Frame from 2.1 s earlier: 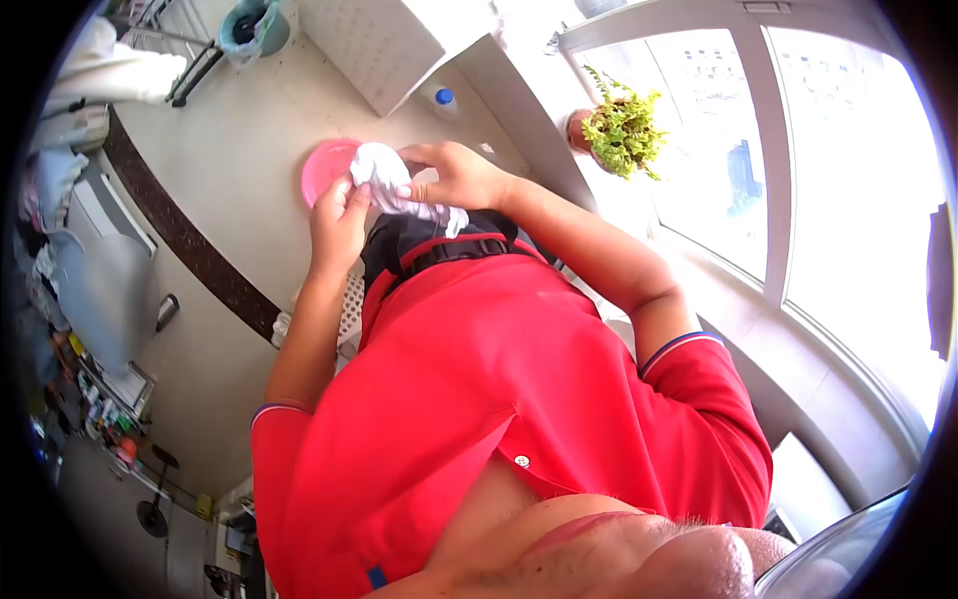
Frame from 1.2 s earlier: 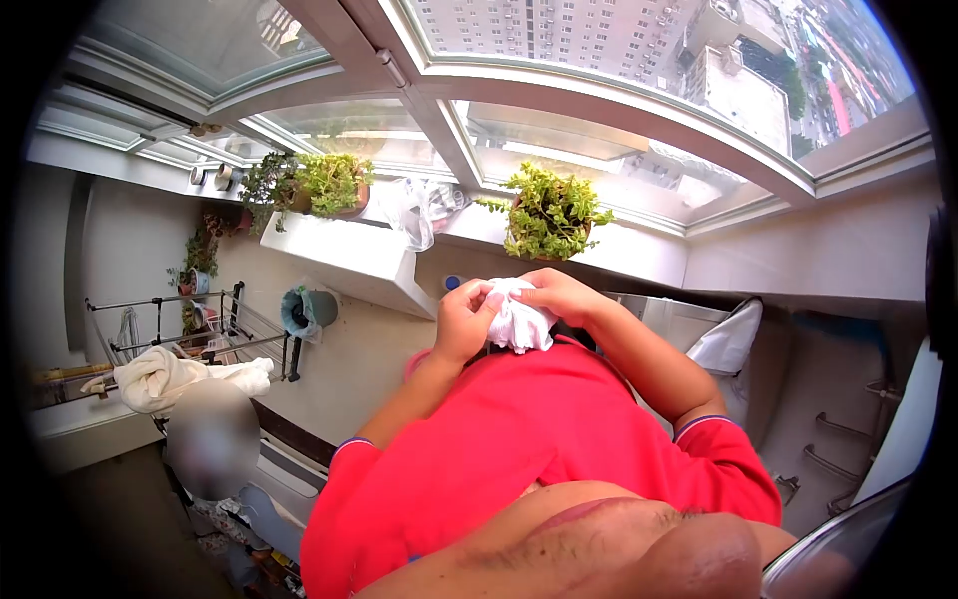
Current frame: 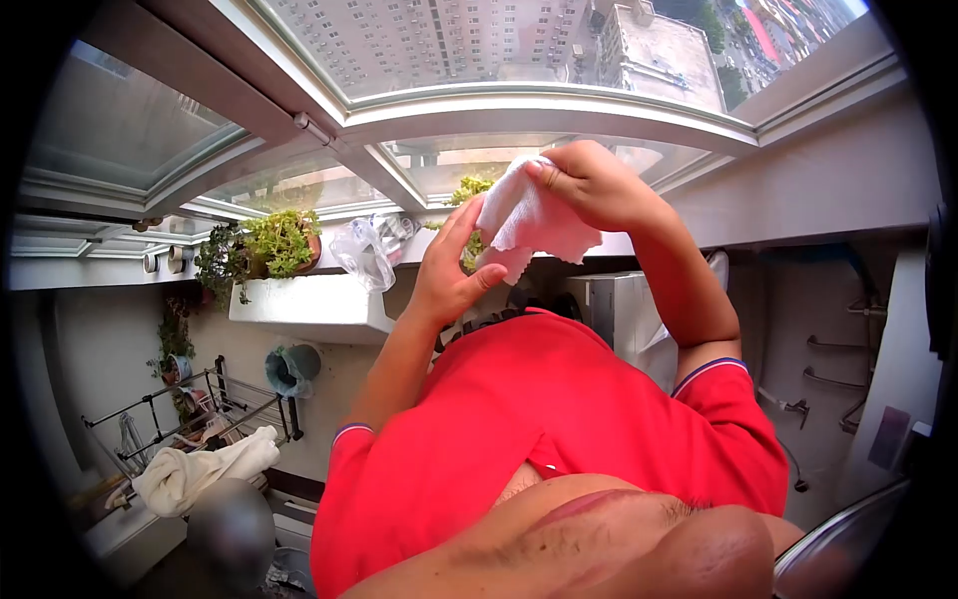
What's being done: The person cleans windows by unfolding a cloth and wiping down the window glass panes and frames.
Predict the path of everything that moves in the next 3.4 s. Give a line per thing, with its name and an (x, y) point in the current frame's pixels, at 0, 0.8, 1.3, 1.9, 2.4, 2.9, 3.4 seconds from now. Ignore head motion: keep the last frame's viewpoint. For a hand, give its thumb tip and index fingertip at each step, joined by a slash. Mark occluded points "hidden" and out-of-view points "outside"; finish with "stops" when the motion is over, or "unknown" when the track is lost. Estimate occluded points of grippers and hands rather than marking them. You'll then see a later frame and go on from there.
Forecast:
white cleaning cloth: (531, 214) (562, 191) (594, 190) (800, 120) (609, 16) (615, 97) (615, 174)
left hand: (510, 269)/(478, 198) (504, 183)/(513, 166) (556, 177)/(573, 145) (435, 262)/(445, 263) (456, 275)/(460, 276) (479, 277)/(478, 277) (497, 241)/(501, 219)
right hand: (524, 166)/(541, 182) (621, 211)/(621, 200) (628, 195)/(599, 170) (767, 63)/(795, 58) outside unknown

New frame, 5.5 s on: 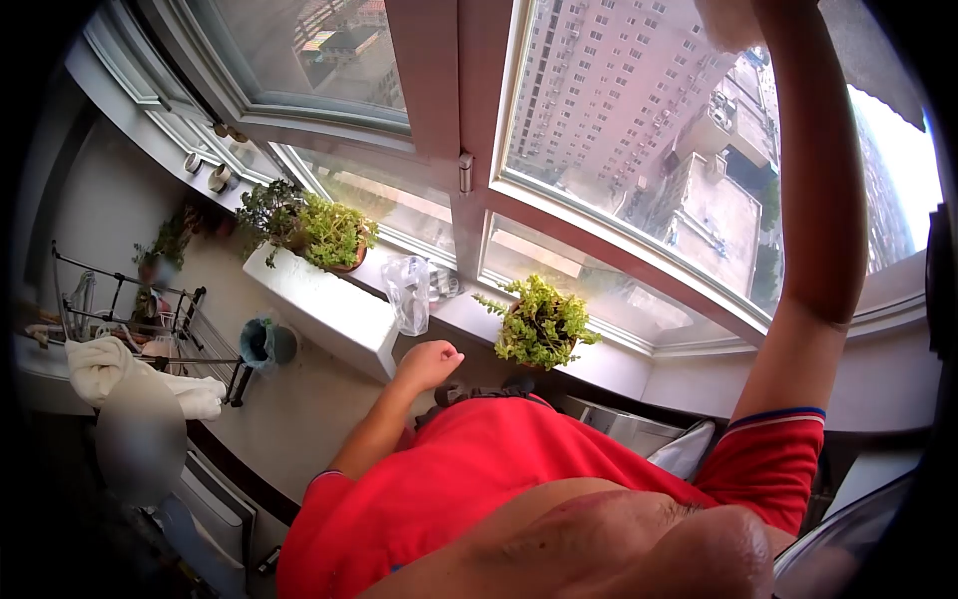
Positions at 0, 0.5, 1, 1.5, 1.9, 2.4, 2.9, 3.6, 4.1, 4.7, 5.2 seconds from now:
white cleaning cloth: (729, 22) (619, 62) outside hidden outside hidden hidden hidden hidden hidden hidden
left hand: (462, 358)/(454, 359) (449, 369)/(441, 371) (463, 361)/(453, 365) (428, 362)/(421, 371) (506, 333)/(498, 332) (437, 351)/(428, 357) (529, 330)/(520, 329) (471, 315)/(462, 321) (488, 331)/(480, 337) (465, 345)/(457, 345) (474, 324)/(464, 331)
right hand: outside (593, 57)/(593, 37) unknown

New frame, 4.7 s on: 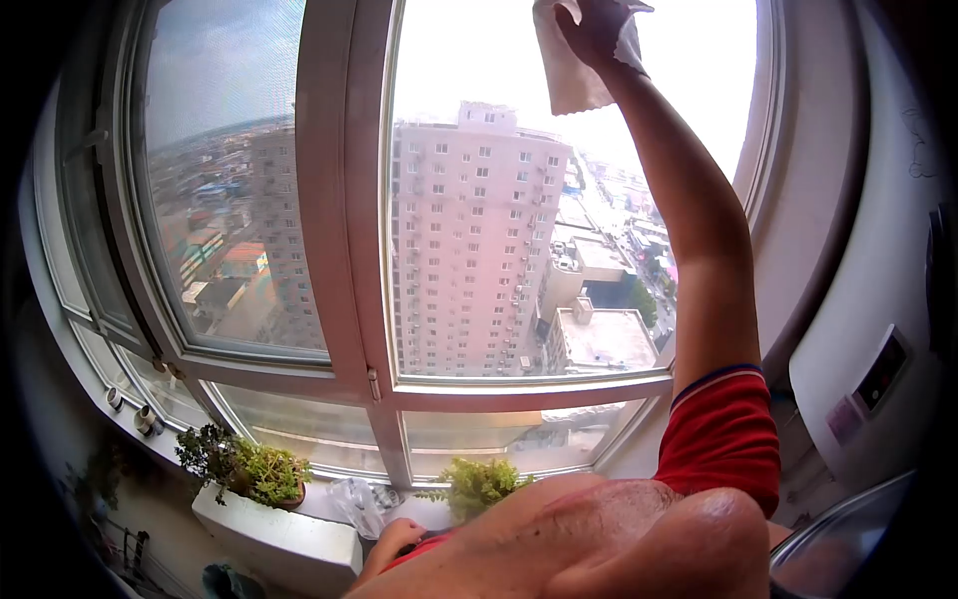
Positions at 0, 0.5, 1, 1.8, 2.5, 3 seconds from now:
white cleaning cloth: (584, 57) (625, 3) (547, 28) (363, 137) (368, 173) (385, 212)
left hand: (426, 529)/(419, 533) (425, 509)/(419, 519) unknown
right hand: (563, 10)/outside outside unknown

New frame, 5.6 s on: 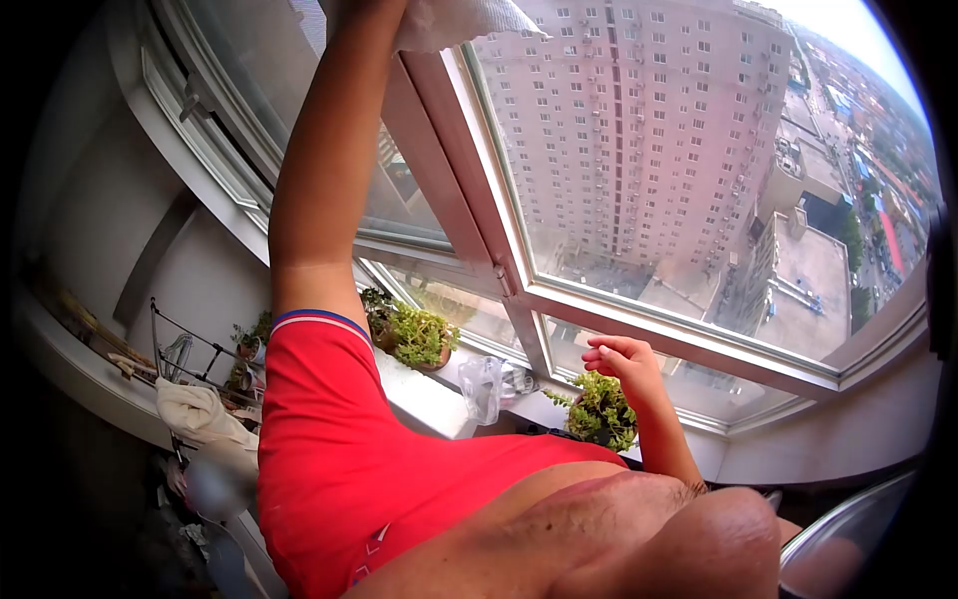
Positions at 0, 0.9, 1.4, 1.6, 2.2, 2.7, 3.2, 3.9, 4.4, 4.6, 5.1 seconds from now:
white cleaning cloth: (449, 21) (442, 58) (454, 52) (453, 63) (450, 93) (450, 28) (447, 60) (427, 101) (439, 113) (442, 116) (446, 121)
left hand: outside (438, 7)/outside outside unknown
right hand: (601, 347)/(589, 342) (590, 370)/(578, 367) (574, 366)/(562, 367) unknown

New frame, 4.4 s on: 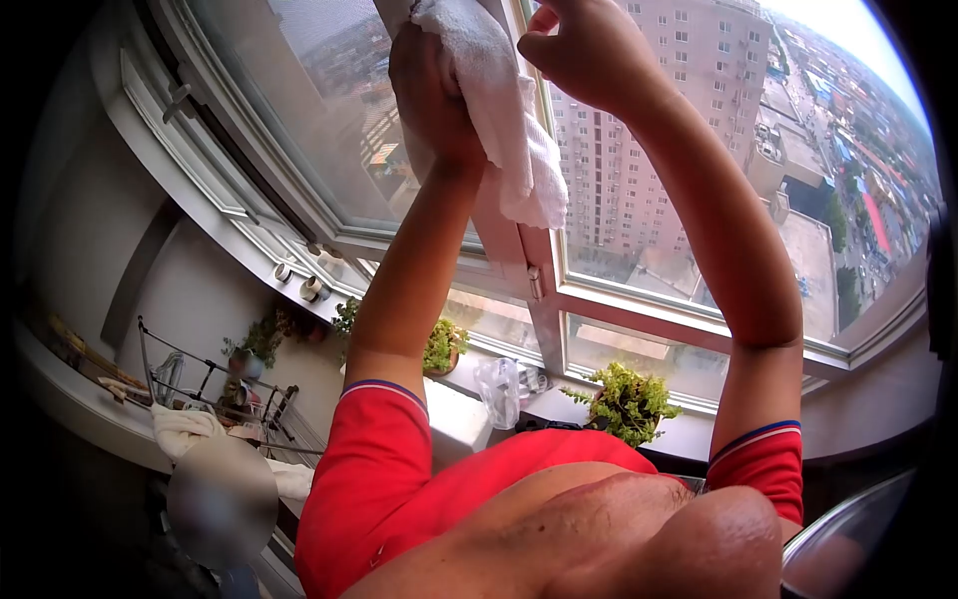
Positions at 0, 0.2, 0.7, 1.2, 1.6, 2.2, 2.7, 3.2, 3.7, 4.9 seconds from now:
white cleaning cloth: (500, 102) (503, 106) (506, 111) (511, 113) (511, 116) (514, 117) (512, 115) (550, 35) (499, 94) (531, 112)
left hand: (491, 58)/(424, 23) (490, 59)/(421, 26) (489, 57)/(424, 25) (489, 59)/(429, 27) (490, 57)/(429, 27) (490, 58)/(435, 29) (455, 52)/(438, 29) (533, 63)/(548, 18) (428, 27)/outside (424, 40)/outside
right hand: (537, 32)/outside (538, 21)/outside (530, 22)/outside (531, 24)/outside (530, 30)/outside (523, 15)/outside (522, 38)/outside (530, 89)/(538, 33) outside (533, 35)/(513, 19)

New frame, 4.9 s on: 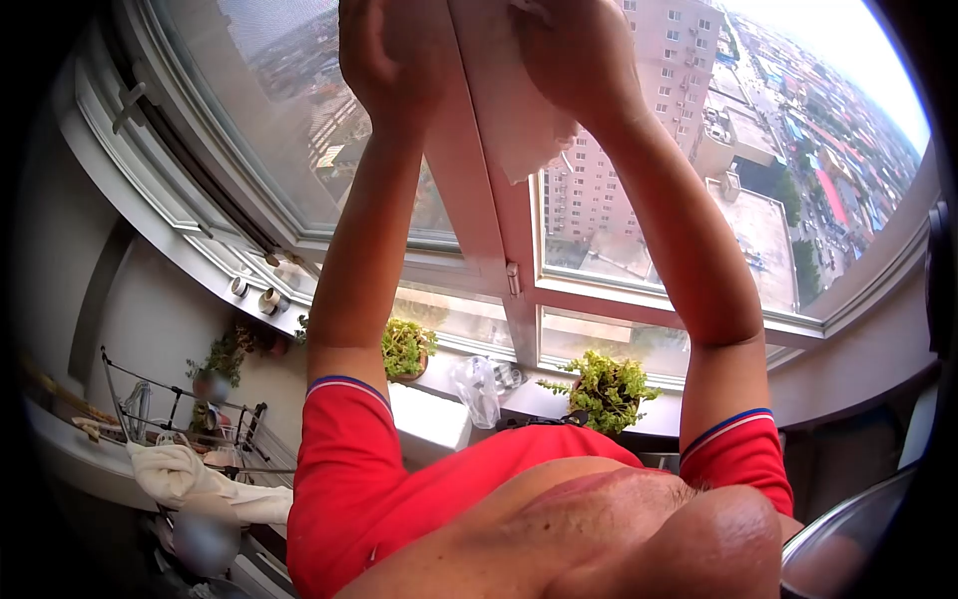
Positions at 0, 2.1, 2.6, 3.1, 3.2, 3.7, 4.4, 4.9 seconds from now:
white cleaning cloth: (524, 102) hidden hidden (528, 144) (518, 108) outside outside outside

